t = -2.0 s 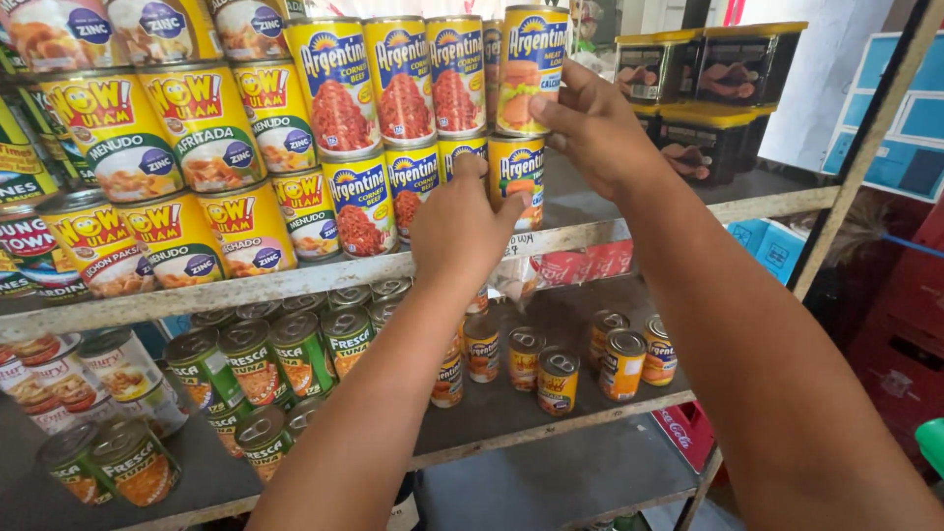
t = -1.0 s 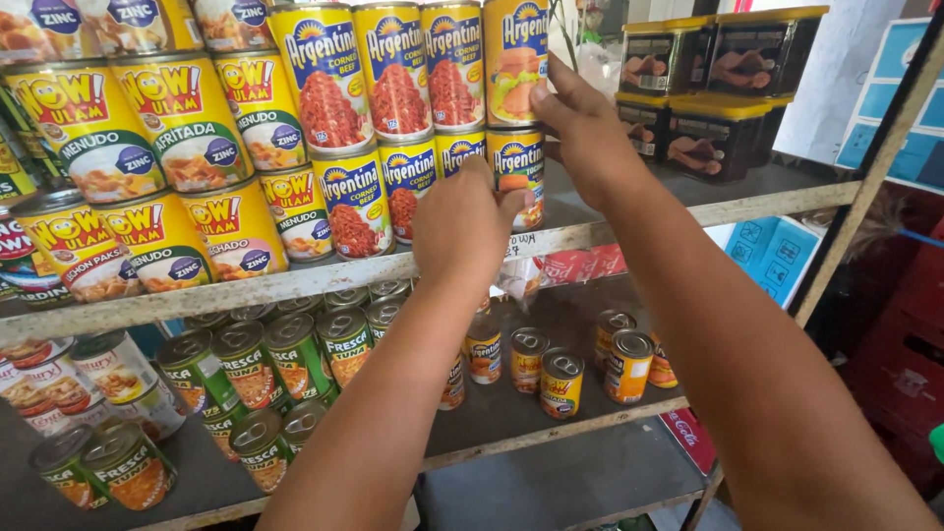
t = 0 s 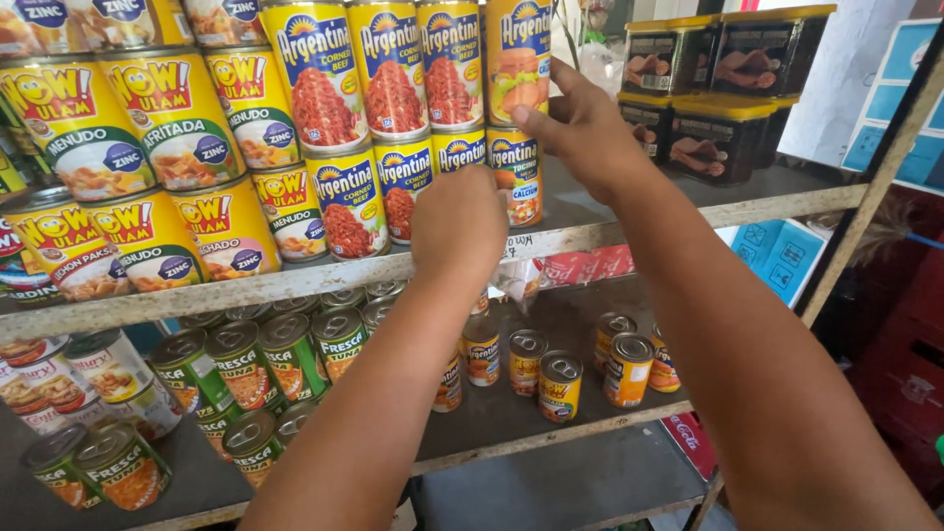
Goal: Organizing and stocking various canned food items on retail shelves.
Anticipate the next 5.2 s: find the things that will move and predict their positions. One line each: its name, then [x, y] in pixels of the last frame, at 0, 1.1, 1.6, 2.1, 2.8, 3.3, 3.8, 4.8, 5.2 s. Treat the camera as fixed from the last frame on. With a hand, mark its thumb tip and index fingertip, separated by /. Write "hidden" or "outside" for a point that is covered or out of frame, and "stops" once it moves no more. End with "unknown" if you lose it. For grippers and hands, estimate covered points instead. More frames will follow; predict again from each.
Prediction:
Argentina meat loaf can with burger picture: [518, 60] hidden hidden hidden hidden hidden hidden [538, 54] [538, 54]
Argentina tocino meat loaf can: [627, 369] [627, 369] [627, 369] [645, 371] [687, 379] [723, 407] [730, 407] [847, 347] [724, 125]
Argentina tocino meat loaf can: [664, 361] [664, 361] [664, 361] [664, 361] [664, 361] [664, 361] [664, 361] [763, 303] [651, 61]
small yellow pull-tab can: [612, 338] [612, 338] [612, 338] [612, 338] [619, 333] [639, 345] [611, 350] [604, 361] [604, 361]
left hand: [510, 195]/[500, 195] [542, 351]/[546, 331] [516, 385]/[507, 345] [623, 412]/[629, 373] [623, 354]/[586, 318] [661, 367]/[612, 338] [639, 373]/[583, 335] [780, 334]/[717, 274] [684, 101]/[605, 18]
right hand: [514, 112]/[525, 58] [598, 320]/[603, 290] [537, 406]/[567, 351] [649, 374]/[670, 356] [700, 392]/[674, 357] [734, 411]/[689, 383] [721, 396]/[707, 386] [830, 331]/[836, 298] [704, 100]/[697, 80]

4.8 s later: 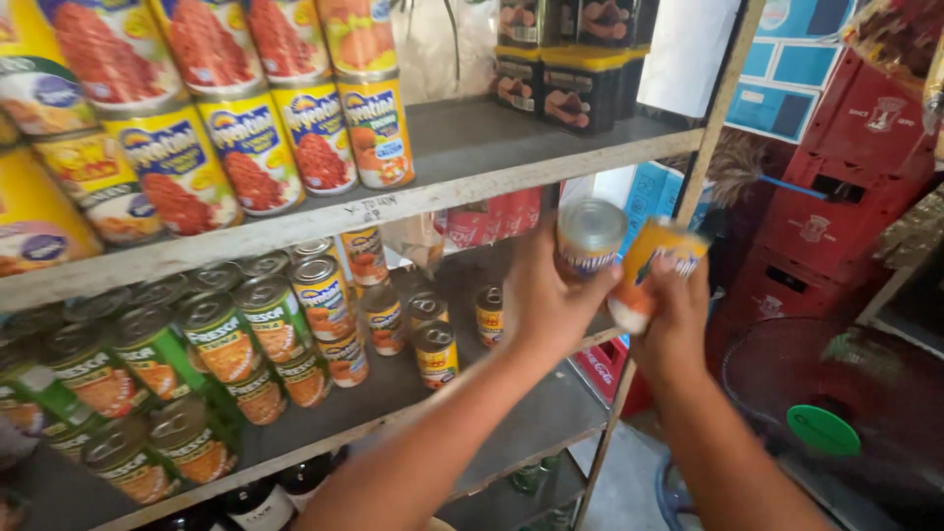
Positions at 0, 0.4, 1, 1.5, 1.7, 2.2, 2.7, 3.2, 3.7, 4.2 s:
Argentina tocino meat loaf can: [653, 274] [519, 67] [457, 113] [463, 114] [462, 119] [464, 106] [446, 108] [422, 85] [409, 63] [409, 67]
Argentina tocino meat loaf can: [588, 242] outside outside outside outside outside outside outside stops
left hand: [613, 270]/[563, 220] [480, 40]/outside outside outside outside outside outside [476, 150]/[468, 151] [476, 146]/[473, 148] [450, 147]/[444, 147]
right hand: [658, 263]/[665, 233] [514, 42]/[515, 22] [452, 106]/[447, 56] [465, 69]/[453, 66] [461, 69]/[451, 73] [450, 69]/[449, 61] [430, 75]/[437, 69] [409, 61]/[419, 60] [394, 59]/[402, 57] [393, 61]/[398, 59]

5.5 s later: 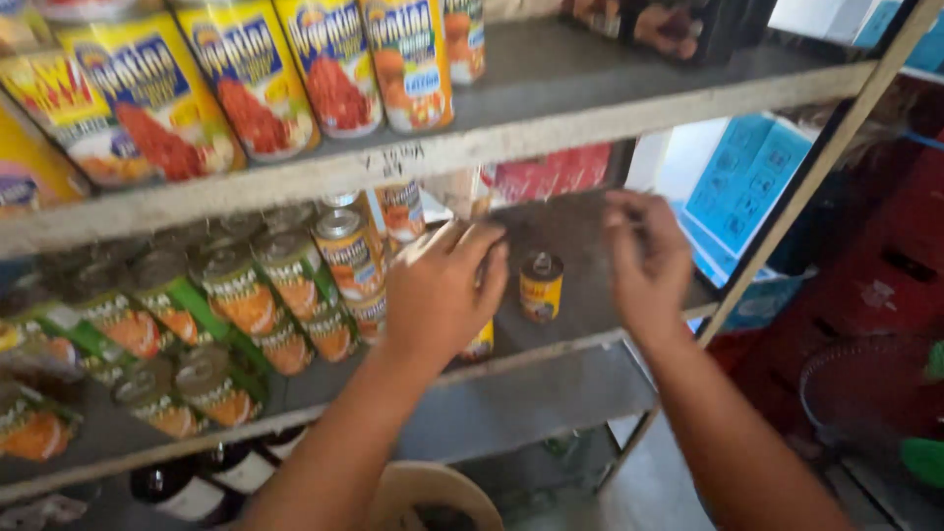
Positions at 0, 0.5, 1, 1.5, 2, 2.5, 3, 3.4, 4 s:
small yellow pull-tab can: [478, 339] [483, 318] [519, 317] stops
Argentina tocino meat loaf can: [413, 283] [413, 283] [412, 280] [421, 305] [425, 327] [420, 329] [441, 323] [528, 264] [529, 22]
Argentina tocino meat loaf can: [348, 254] [348, 254] [348, 254] [348, 254] [348, 254] [341, 262] [385, 275] [505, 77] outside
left hand: [503, 259]/[502, 239] [489, 333]/[458, 304] [425, 318]/[399, 275] [423, 325]/[415, 310] [378, 298]/[366, 282] [358, 280]/[321, 245] [403, 308]/[364, 280] [525, 69]/outside outside
right hand: [615, 212]/[614, 201] [521, 331]/[545, 296] [457, 352]/[448, 319] [429, 343]/[448, 285] [412, 351]/[439, 293] [409, 351]/[442, 290] [425, 340]/[454, 270] [511, 246]/[539, 135] outside

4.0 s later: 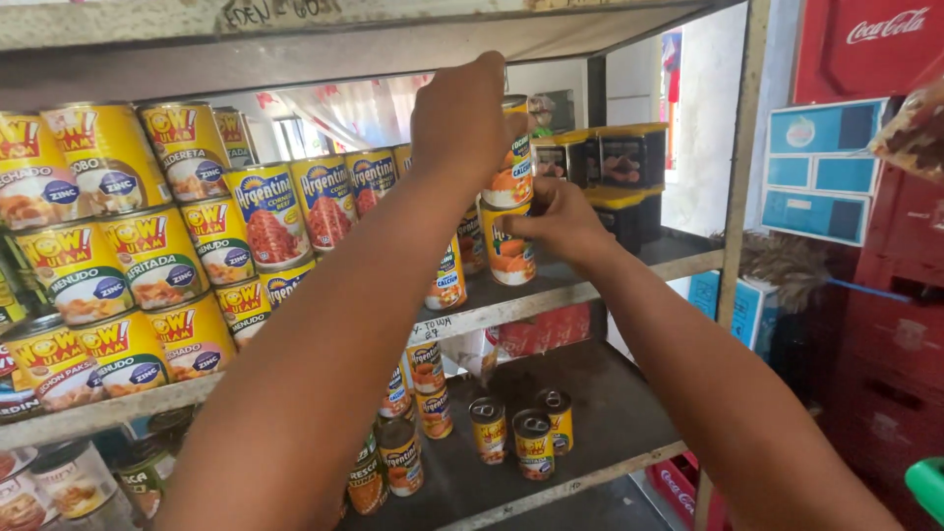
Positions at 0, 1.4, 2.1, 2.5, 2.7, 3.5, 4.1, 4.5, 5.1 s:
Argentina tocino meat loaf can: [510, 243] [480, 253] [481, 256] stops
Argentina tocino meat loaf can: [509, 155] [477, 190] [476, 187] [473, 177] [471, 210] stops
Argentina tocino meat loaf can: [401, 457] [401, 457] [401, 457] [401, 457] [401, 457] [394, 458] [430, 453] [431, 463] [434, 478]
Argentina tocino meat loaf can: [394, 392] [394, 392] [394, 392] [394, 392] [394, 392] [394, 392] [394, 392] [384, 387] [403, 411]
left hand: [531, 125]/[496, 95] [471, 135]/[471, 133] [465, 124]/[463, 122] [444, 136]/[444, 130] [449, 159]/[444, 150] [392, 501]/[388, 449] [414, 472]/[423, 444] [398, 359]/[395, 334] [428, 428]/[412, 375]
right hand: [503, 230]/[495, 201] [468, 225]/[473, 222] [465, 223]/[474, 218] [465, 221]/[474, 221] [465, 226]/[490, 191] [449, 476]/[443, 450] [412, 488]/[427, 443] [411, 490]/[442, 436] [416, 497]/[444, 444]

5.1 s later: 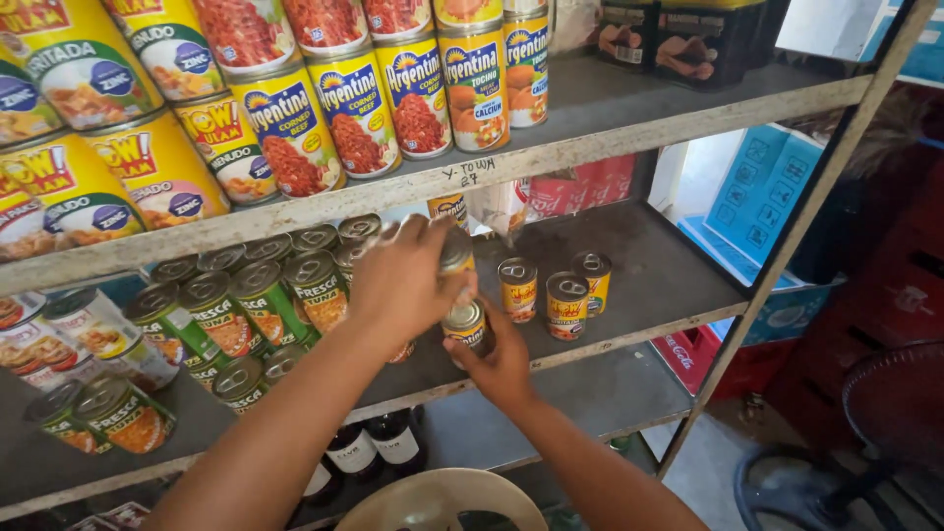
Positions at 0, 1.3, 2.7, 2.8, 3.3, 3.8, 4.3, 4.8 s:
Argentina tocino meat loaf can: [465, 329] [614, 61] [551, 95] [552, 94] [552, 90] [552, 100] stops
Argentina tocino meat loaf can: [450, 260] outside outside outside outside outside stops
left hand: [465, 280]/[445, 221] outside outside outside outside [498, 274]/[488, 260] [463, 302]/[438, 268] [483, 254]/[417, 223]
right hand: [447, 346]/[476, 297] outside [550, 36]/[548, 35] [551, 38]/[548, 33] [551, 39]/[545, 32] [564, 242]/[585, 201] [481, 342]/[474, 316] [486, 340]/[481, 324]

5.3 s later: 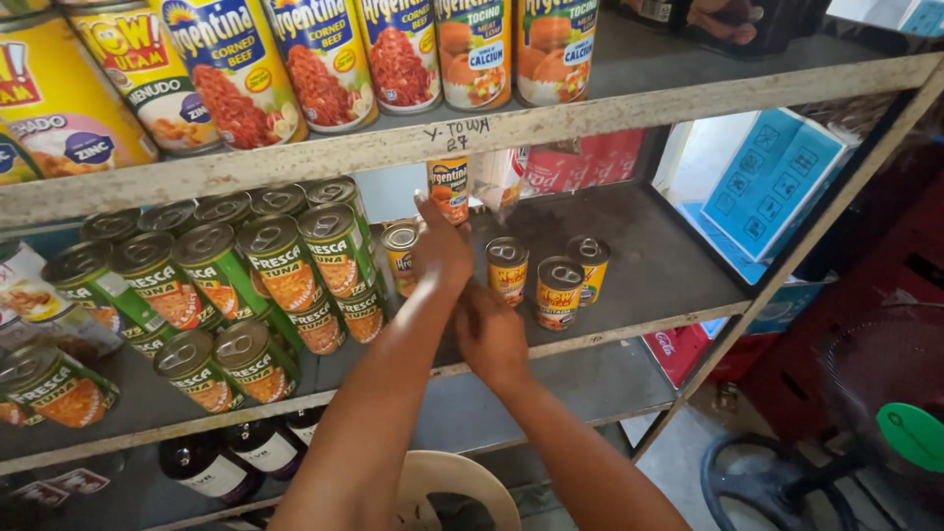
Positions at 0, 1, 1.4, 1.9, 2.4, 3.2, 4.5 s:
Argentina tocino meat loaf can: [448, 189] [447, 186] [459, 190] [500, 223] [856, 185] outside outside
yellow Argentina meat loaf can: [456, 239] hidden hidden [462, 242] [619, 253] [688, 11] [656, 12]
left hand: [467, 226]/[409, 194] [438, 206]/[444, 214] [465, 222]/[426, 205] [490, 248]/[449, 208] [656, 268]/[594, 127] outside outside
right hand: [463, 310]/[462, 291] [448, 214]/[484, 172] [446, 216]/[489, 157] [487, 248]/[530, 194] [661, 247]/[782, 112] outside outside

